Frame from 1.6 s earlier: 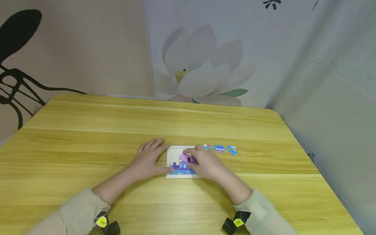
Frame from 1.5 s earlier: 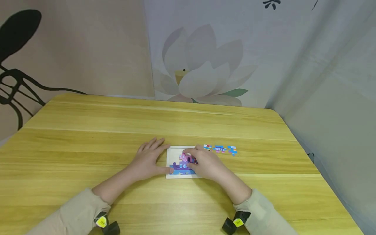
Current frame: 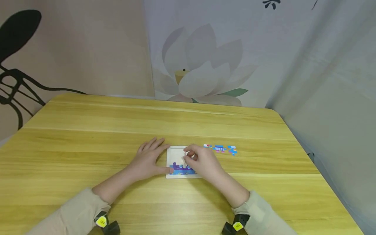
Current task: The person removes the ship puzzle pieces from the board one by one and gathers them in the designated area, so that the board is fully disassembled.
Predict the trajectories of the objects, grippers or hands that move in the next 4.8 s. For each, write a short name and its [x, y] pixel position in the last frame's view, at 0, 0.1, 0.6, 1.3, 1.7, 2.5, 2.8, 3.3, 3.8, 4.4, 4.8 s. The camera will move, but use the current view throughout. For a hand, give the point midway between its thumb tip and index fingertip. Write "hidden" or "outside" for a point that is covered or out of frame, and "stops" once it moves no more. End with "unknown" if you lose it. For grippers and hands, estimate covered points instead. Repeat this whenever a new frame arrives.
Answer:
pink character puzzle piece: [185, 157] [186, 157] [194, 154] [209, 152] [215, 153] [221, 149] [221, 152] [221, 162] stops
right hand: [181, 155] [182, 155] [192, 151] [207, 147] [214, 148] [218, 151] [220, 151] [216, 156] [214, 158] [208, 154] [194, 158]

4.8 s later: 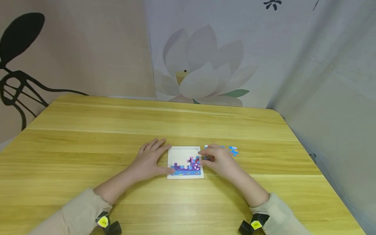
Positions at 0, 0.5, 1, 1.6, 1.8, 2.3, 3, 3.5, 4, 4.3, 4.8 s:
purple, pink and blue edge puzzle piece: [194, 160] [194, 160] [195, 160] [195, 159] [200, 157] [214, 154] [234, 156] [236, 160] stops
right hand: [196, 158] [192, 162] [192, 162] [192, 158] [196, 155] [212, 151] [232, 153] [234, 158] [233, 160] [232, 159] [222, 152]

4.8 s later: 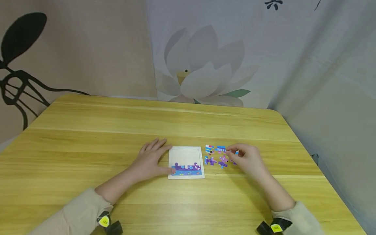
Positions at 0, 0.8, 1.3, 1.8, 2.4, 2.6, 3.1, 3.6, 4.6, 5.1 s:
blue corner puzzle piece with purple bow: [177, 170] [177, 170] [177, 170] [177, 170] [177, 170] [177, 170] [177, 169] [177, 169] [208, 170] [215, 174]
right hand: [223, 152] [188, 161] [179, 168] [175, 167] [175, 168] [175, 168] [175, 167] [175, 165] [205, 167] [212, 171]

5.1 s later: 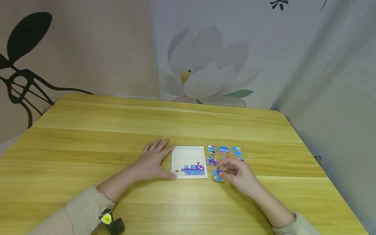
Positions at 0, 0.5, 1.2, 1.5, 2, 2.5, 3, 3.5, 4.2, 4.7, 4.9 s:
right hand: [215, 172] [214, 175] [213, 173] [207, 169] [192, 170] [189, 171] [187, 169] [187, 169] [188, 170] stops

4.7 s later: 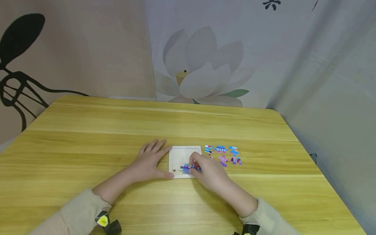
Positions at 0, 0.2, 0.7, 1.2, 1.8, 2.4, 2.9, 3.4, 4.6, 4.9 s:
blue and purple puzzle piece with portholes: [187, 168] [187, 168] [190, 164] [205, 159] [220, 162] [227, 169] [228, 175] [228, 176] hidden hidden
right hand: [186, 168] [187, 168] [191, 164] [206, 158] [219, 159] [226, 168] [226, 173] [226, 175] [208, 168] [204, 168]

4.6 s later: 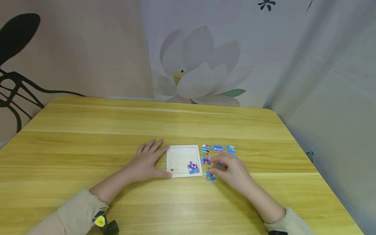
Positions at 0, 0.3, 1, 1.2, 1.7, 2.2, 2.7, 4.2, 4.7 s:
corner puzzle piece with lifebuoy: [193, 168] [193, 168] [193, 168] [193, 167] [192, 168] [194, 168] [193, 168] [222, 166] [226, 168]
right hand: [206, 167] [201, 167] [191, 168] [190, 169] [189, 171] [191, 170] [192, 168] [219, 167] [224, 169]

